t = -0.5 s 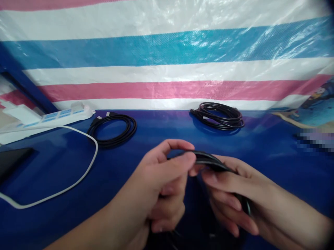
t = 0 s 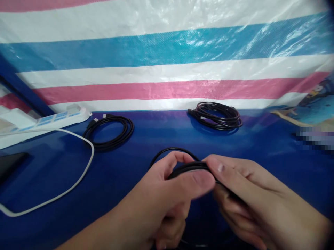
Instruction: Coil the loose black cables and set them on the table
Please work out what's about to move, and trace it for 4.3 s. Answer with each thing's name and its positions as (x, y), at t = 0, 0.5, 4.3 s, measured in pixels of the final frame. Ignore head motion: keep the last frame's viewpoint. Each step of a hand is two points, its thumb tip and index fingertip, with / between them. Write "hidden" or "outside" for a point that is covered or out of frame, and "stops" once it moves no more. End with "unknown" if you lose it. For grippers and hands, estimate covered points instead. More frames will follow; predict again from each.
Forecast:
black coiled HDMI cable: (196, 191) (203, 188) (207, 184)
left hand: (210, 171)/(198, 170) (212, 193)/(199, 167) (186, 168)/(193, 197)
right hand: (204, 158)/(214, 193) (194, 181)/(174, 176) unknown

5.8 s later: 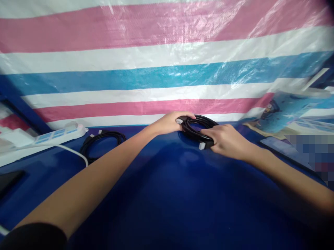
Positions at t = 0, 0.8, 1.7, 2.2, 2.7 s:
black coiled HDMI cable: (103, 146) (103, 146) (103, 146) (102, 148) (170, 192)
left hand: (183, 132)/(194, 122) (186, 123)/(191, 123) (152, 144)/(155, 141) (119, 161)/(122, 150) (143, 160)/(143, 156)
right hand: (208, 142)/(203, 143) (202, 130)/(196, 130) (190, 132)/(192, 115) (171, 162)/(166, 157) (173, 167)/(163, 153)

